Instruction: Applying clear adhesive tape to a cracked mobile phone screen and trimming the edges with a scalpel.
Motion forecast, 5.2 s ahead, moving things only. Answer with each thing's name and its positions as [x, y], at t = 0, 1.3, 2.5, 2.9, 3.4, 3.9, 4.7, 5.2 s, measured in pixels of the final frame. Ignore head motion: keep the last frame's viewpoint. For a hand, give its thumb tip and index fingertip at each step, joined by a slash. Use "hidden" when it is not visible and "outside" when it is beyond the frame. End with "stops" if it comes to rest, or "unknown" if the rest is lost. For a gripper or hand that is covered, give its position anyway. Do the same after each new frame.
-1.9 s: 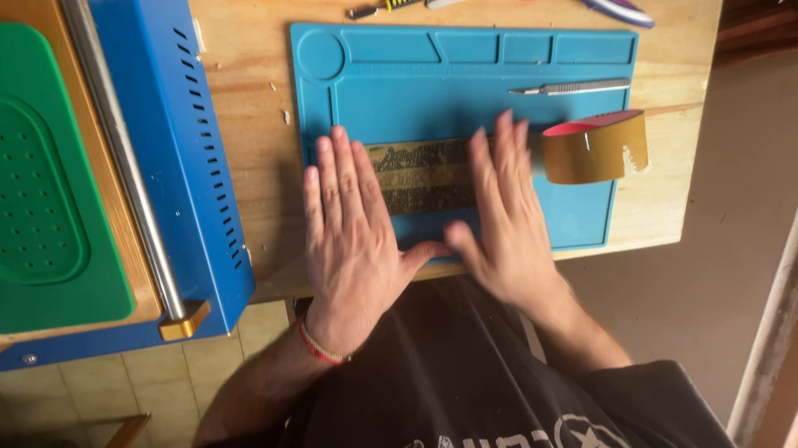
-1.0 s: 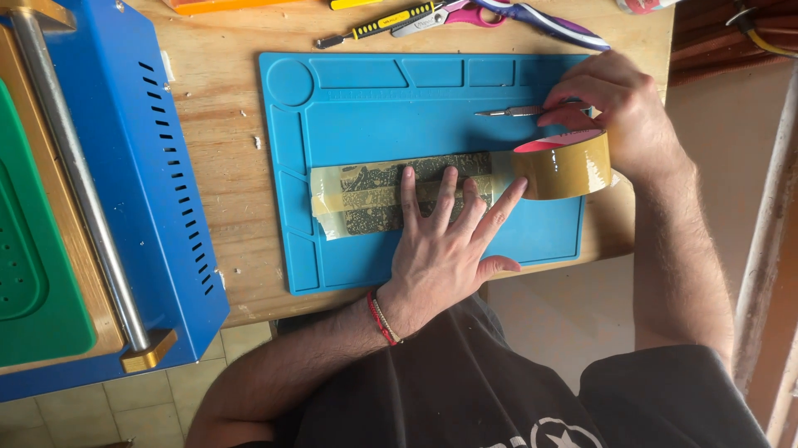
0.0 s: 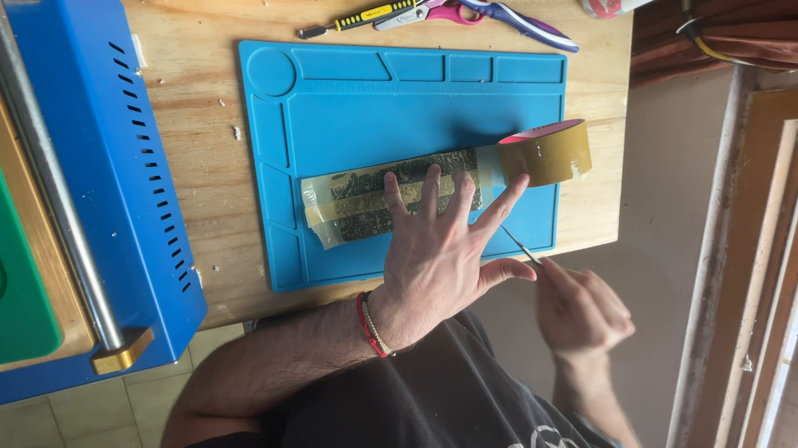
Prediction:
roll of tan tape: [545, 153] [545, 153] [545, 153] [545, 153] [545, 207] [606, 91] [548, 90] [548, 90]
metal scalpel: [536, 260] [508, 216] [594, 93] [553, 72] [495, 83] stops
left hand: [537, 275]/[522, 176] [557, 280]/[525, 155] [491, 242]/[493, 153] [461, 229]/[450, 154] [449, 232]/[446, 181] [401, 222]/[353, 153] [421, 288]/[362, 189] [399, 292]/[338, 194]
right hand: [544, 264]/[549, 265] [522, 232]/[505, 219] [603, 108]/[604, 97] [566, 96]/[566, 85] [566, 223]/[576, 185] [569, 133]/[624, 112] [392, 261]/[388, 170] [359, 278]/[345, 186]

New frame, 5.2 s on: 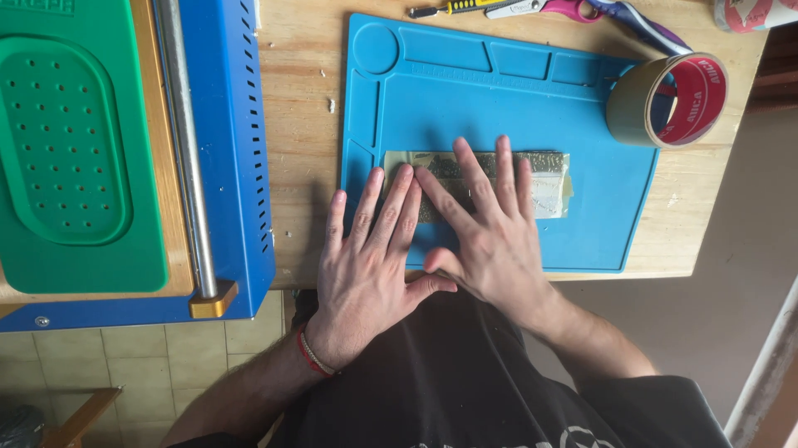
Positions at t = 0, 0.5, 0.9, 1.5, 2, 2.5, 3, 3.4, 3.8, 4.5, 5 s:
left hand: [465, 289]/[418, 181] [465, 289]/[415, 183] [466, 288]/[415, 182] [466, 288]/[414, 181] [465, 286]/[415, 181] [464, 286]/[416, 180] [464, 287]/[415, 180] [463, 292]/[414, 182] [465, 291]/[429, 199] stops
right hand: [429, 269]/[426, 173] [426, 258]/[418, 164] [432, 253]/[417, 165] [438, 222]/[421, 164] [427, 252]/[425, 170] [428, 263]/[433, 163] [442, 264]/[438, 172] [427, 259]/[413, 166] [433, 258]/[419, 167] [435, 278]/[418, 176] [433, 262]/[430, 168]

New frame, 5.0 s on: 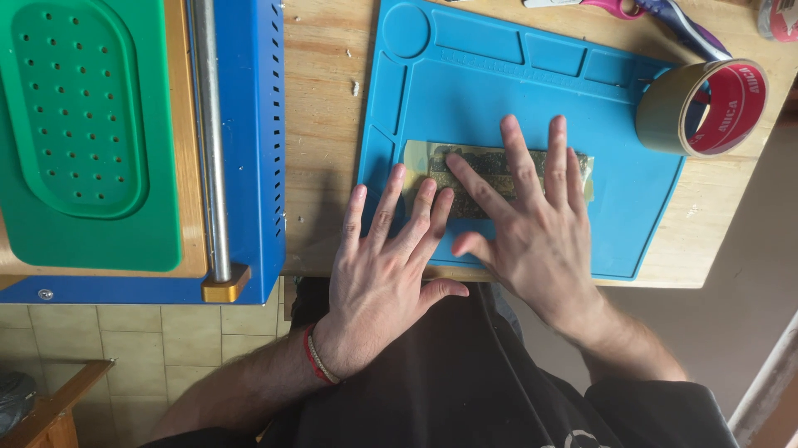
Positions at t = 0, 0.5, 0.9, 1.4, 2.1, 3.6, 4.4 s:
tape-covered phone screen: [503, 183] [503, 183] [503, 183] [503, 183] [503, 183] [555, 231] [482, 207]
metal scalpel: [636, 88] [636, 88] [636, 88] [636, 88] hidden [774, 271] [594, 213]
left hand: [478, 290]/[448, 191] [481, 290]/[452, 192] [479, 286]/[451, 190] [488, 279]/[454, 190] [542, 220]/[548, 145] [571, 209]/[567, 193] [576, 249]/[555, 163]
right hand: [450, 258]/[451, 161] [473, 284]/[479, 186] [567, 233]/[599, 156] [583, 240]/[618, 178] [768, 112]/[778, 99] [766, 287]/[765, 277] [579, 216]/[577, 207]

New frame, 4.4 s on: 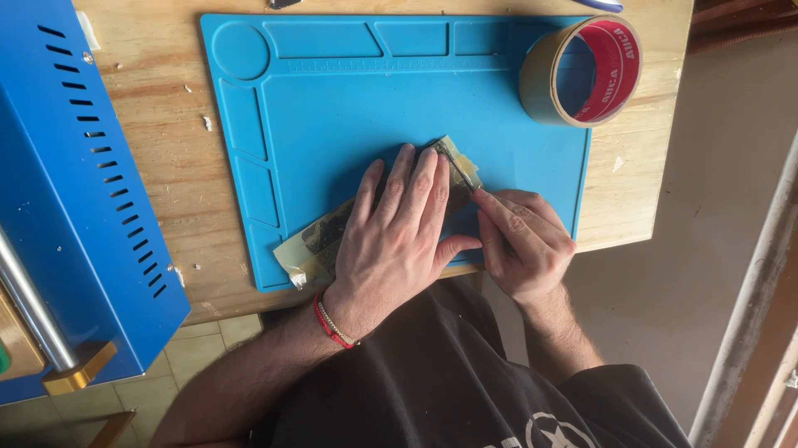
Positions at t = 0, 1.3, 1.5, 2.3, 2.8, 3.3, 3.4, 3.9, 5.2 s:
tape-covered phone screen: [384, 210] [384, 210] [384, 210] [384, 210] [388, 214] [413, 216] [405, 191] [367, 230] [367, 230]
metal scalpel: [487, 202] [532, 191] [532, 191] [532, 191] [532, 191] [520, 196] [520, 199] [538, 227] [497, 221]
small strip of trimmed tape: [464, 162] [464, 162] [464, 162] [602, 183] [577, 205] stops
left hand: [488, 239]/[443, 156] [456, 212]/[446, 185] [459, 218]/[446, 188] [449, 231]/[450, 185] [428, 248]/[366, 181] [388, 218]/[368, 212] [375, 207]/[342, 190] [448, 330]/[435, 289] [478, 276]/[432, 204]
right hand: [487, 203]/[480, 196] [520, 238]/[533, 162] [494, 187]/[472, 181] [632, 184]/[607, 189] [616, 218]/[609, 227] [523, 205]/[534, 205] [524, 205]/[534, 206] [535, 224]/[523, 212] [506, 209]/[498, 191]

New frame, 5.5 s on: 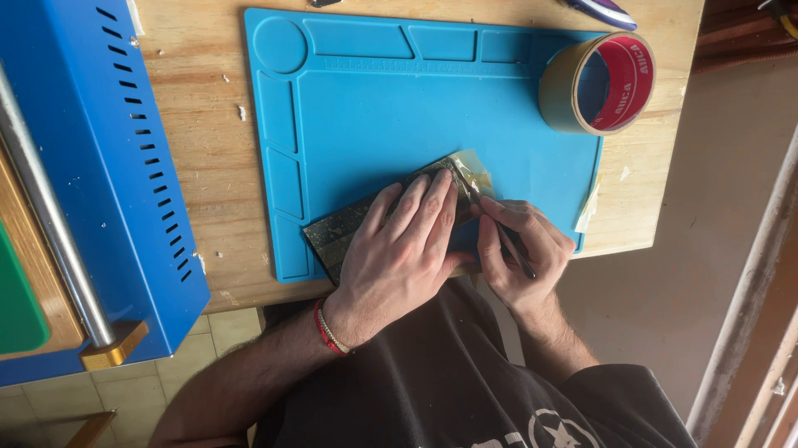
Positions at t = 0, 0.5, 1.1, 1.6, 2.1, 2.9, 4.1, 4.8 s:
tape-covered phone screen: [388, 223] [388, 223] [388, 223] [388, 223] [388, 223] [406, 227] stops
metal scalpel: [497, 228] [485, 227] [492, 247] [498, 259] [502, 261] [536, 255] [468, 236] [467, 250]
left hand: [472, 256]/[453, 184] [468, 253]/[453, 182] [478, 254]/[452, 182] [481, 255]/[452, 181] [479, 258]/[452, 184] [441, 210]/[409, 144] [427, 218]/[433, 166] [430, 217]/[433, 166]
right hand: [485, 213]/[483, 205] [485, 221]/[480, 213] [492, 244]/[487, 241] [499, 259]/[492, 257] [507, 265]/[502, 261] [527, 260]/[529, 250] [462, 232]/[456, 231] [463, 246]/[456, 247]

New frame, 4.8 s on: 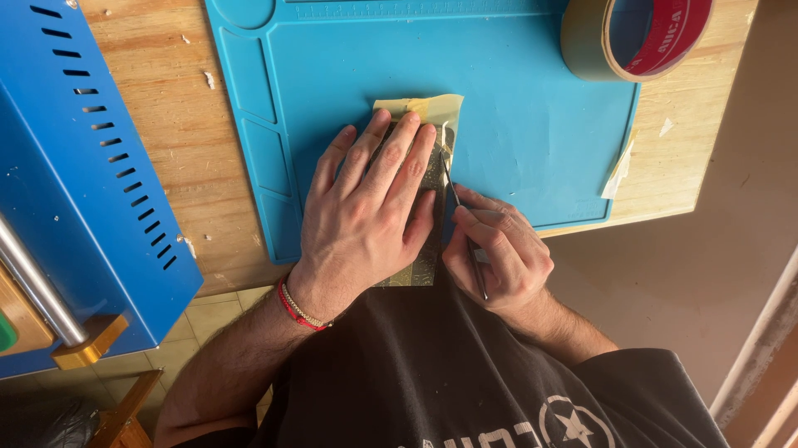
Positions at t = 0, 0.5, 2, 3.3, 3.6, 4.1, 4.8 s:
tape-covered phone screen: [404, 207] [404, 207] [404, 207] [404, 207] [402, 201] [402, 204] [362, 207]
metal scalpel: [465, 228] [465, 238] [454, 265] [523, 257] [521, 143] [511, 195] [511, 195]
left hand: [430, 186]/[431, 128] [428, 184]/[431, 128] [426, 182]/[430, 127] [441, 193]/[429, 129] [446, 243]/[416, 142] [474, 228]/[419, 108] [391, 240]/[421, 171]
right hand: [469, 218]/[460, 219] [470, 230]/[460, 230] [452, 251]/[449, 254] [524, 253]/[521, 255] [540, 145]/[523, 140] [470, 94]/[467, 88] [419, 126]/[430, 95]

